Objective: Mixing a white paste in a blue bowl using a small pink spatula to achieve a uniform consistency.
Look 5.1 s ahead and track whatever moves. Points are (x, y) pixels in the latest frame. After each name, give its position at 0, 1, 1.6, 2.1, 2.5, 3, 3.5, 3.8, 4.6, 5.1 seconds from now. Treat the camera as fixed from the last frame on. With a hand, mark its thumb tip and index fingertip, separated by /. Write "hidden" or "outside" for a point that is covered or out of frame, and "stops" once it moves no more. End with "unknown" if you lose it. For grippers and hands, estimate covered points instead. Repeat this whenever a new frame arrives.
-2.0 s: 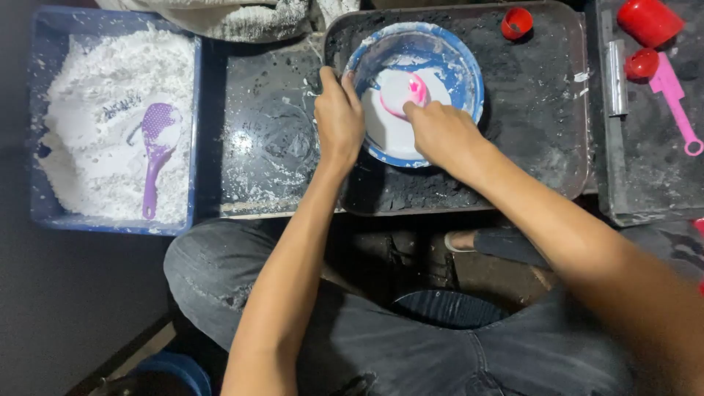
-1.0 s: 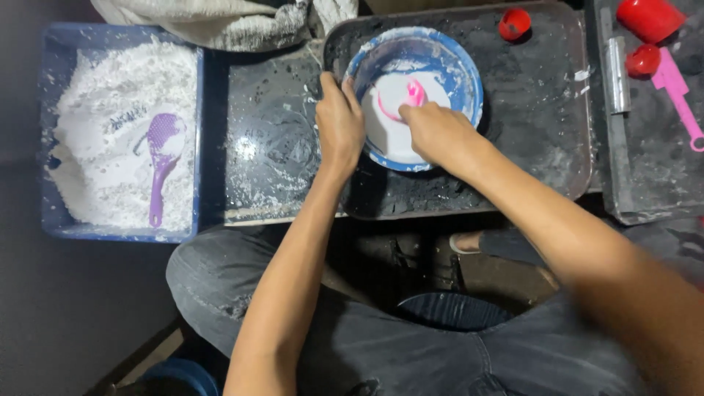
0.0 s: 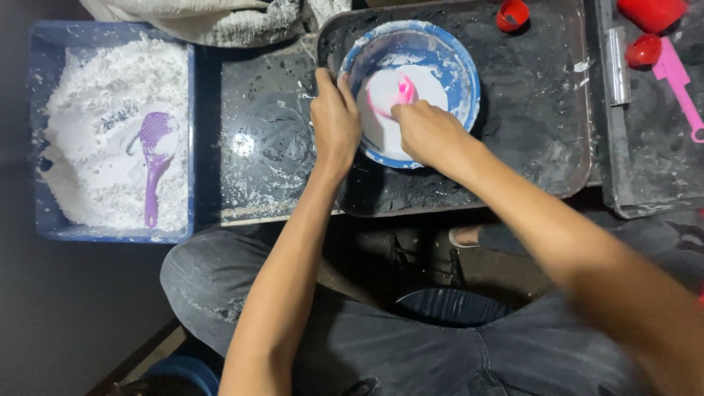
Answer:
pink plastic spatula spoon: (400, 101) (443, 91) (398, 94) (433, 134) (434, 103) (428, 100) (425, 78) (416, 90) (411, 92) (408, 96)
left hand: (341, 77)/(338, 86) (342, 75)/(340, 82) (340, 81)/(337, 87) (338, 80)/(338, 86) (354, 79)/(341, 84) (355, 85)/(340, 81) stops
right hand: (419, 129)/(405, 127) (452, 88)/(442, 88) (422, 119)/(400, 112) (438, 137)/(432, 147) (429, 101)/(431, 107) (439, 101)/(431, 106) (431, 77)/(443, 83) (433, 101)/(417, 74) (438, 102)/(392, 89) (420, 107)/(396, 77)

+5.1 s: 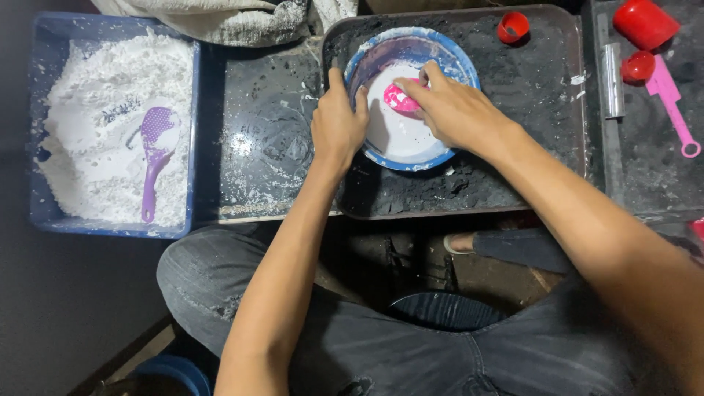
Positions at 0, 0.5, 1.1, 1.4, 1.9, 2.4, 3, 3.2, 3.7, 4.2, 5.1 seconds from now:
pink plastic spatula spoon: (411, 100) (414, 99) (413, 98) (420, 98) (422, 102) (418, 102) (415, 101) (414, 102) (440, 79) (457, 62) (438, 69)
left hand: (359, 88)/(343, 80) (360, 91)/(342, 80) (362, 88)/(346, 83) (362, 88)/(346, 83) (361, 87)/(345, 79) (362, 88)/(348, 85) (362, 88)/(346, 80) (357, 86)/(348, 85) (358, 88)/(356, 89) stops
right hand: (422, 112)/(400, 81) (423, 116)/(411, 87) (427, 114)/(396, 74) (421, 126)/(399, 112) (470, 135)/(404, 127) (451, 126)/(402, 126) (433, 119)/(394, 114) (435, 126)/(393, 117) (479, 123)/(439, 122) (494, 83)/(474, 30) (461, 90)/(457, 100)

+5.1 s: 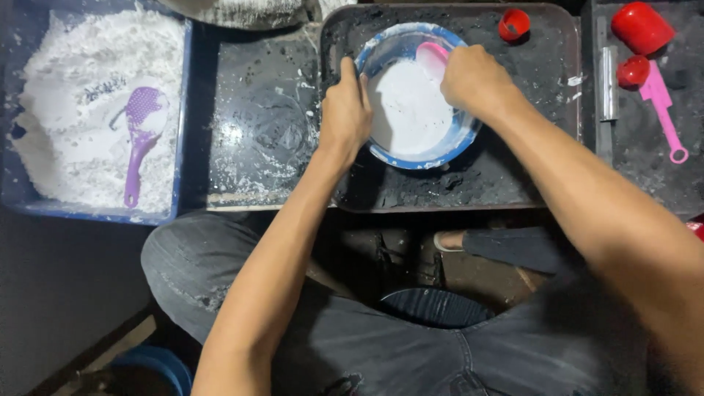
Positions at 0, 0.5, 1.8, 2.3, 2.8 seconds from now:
pink plastic spatula spoon: (440, 59) (438, 62) (410, 69) (399, 103) (430, 90)
right hand: (462, 82)/(458, 92) (454, 79)/(459, 77) (417, 74)/(429, 82) (407, 110)/(413, 115) (436, 97)/(451, 107)

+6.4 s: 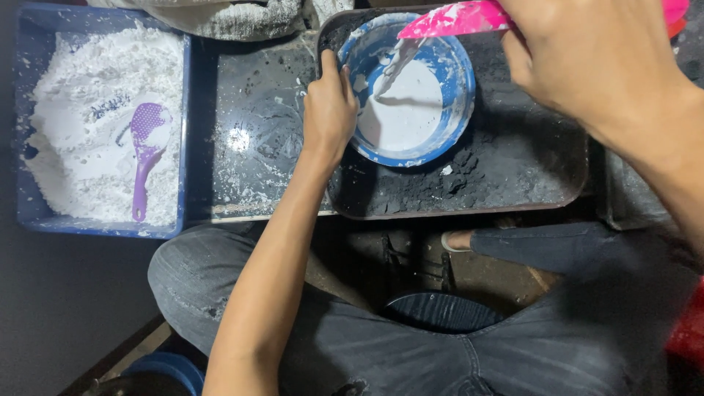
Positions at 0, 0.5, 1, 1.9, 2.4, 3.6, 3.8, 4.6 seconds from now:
pink plastic spatula spoon: hidden hidden (458, 25) (443, 64) (437, 97) (414, 126) (408, 145) (434, 125)
round blue bowl: (406, 90) (405, 89) (407, 90) (417, 100) stops
left hand: (344, 72)/(340, 70) (345, 72)/(339, 70) (345, 72)/(340, 69) (363, 76)/(359, 72) (358, 76)/(352, 76) (354, 76)/(349, 70) (354, 77)/(348, 73) (354, 76)/(348, 76)

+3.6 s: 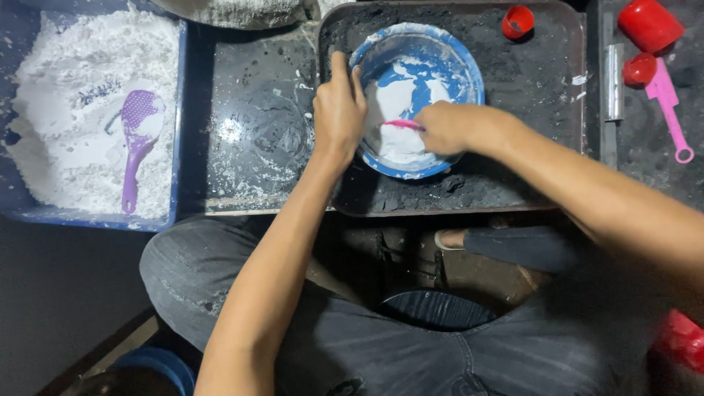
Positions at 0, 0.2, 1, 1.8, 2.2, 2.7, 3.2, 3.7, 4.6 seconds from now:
pink plastic spatula spoon: (415, 125) (408, 145) (436, 126) (461, 66) (465, 59) (468, 53) (474, 49) (478, 45) (466, 58)
right hand: (426, 139)/(426, 146) (433, 151)/(425, 154) (445, 126)/(452, 129) (480, 78)/(483, 63) (483, 72)/(488, 54) (483, 67)/(493, 50) (488, 63)/(497, 46) (495, 63)/(508, 43) (503, 71)/(489, 39)

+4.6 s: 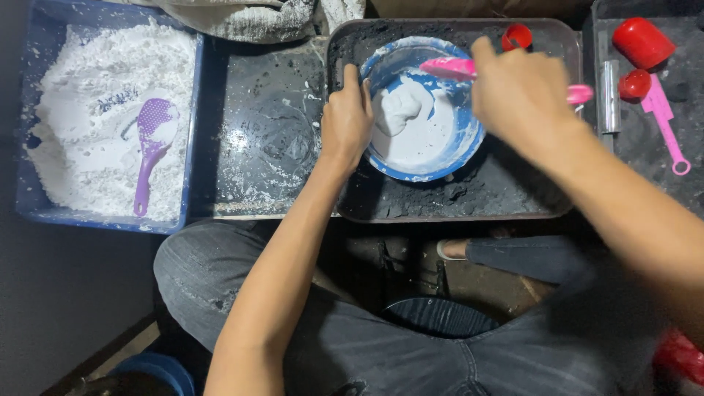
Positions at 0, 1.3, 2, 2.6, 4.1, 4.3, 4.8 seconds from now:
pink plastic spatula spoon: (469, 70) (428, 80) (419, 87) (414, 94) (403, 117) (402, 120) (408, 138)
right hand: (503, 83)/(490, 53) (451, 81)/(443, 83) (430, 91)/(428, 90) (424, 105)/(425, 106) (410, 122)/(408, 124) (408, 126)/(406, 128) (423, 142)/(406, 137)

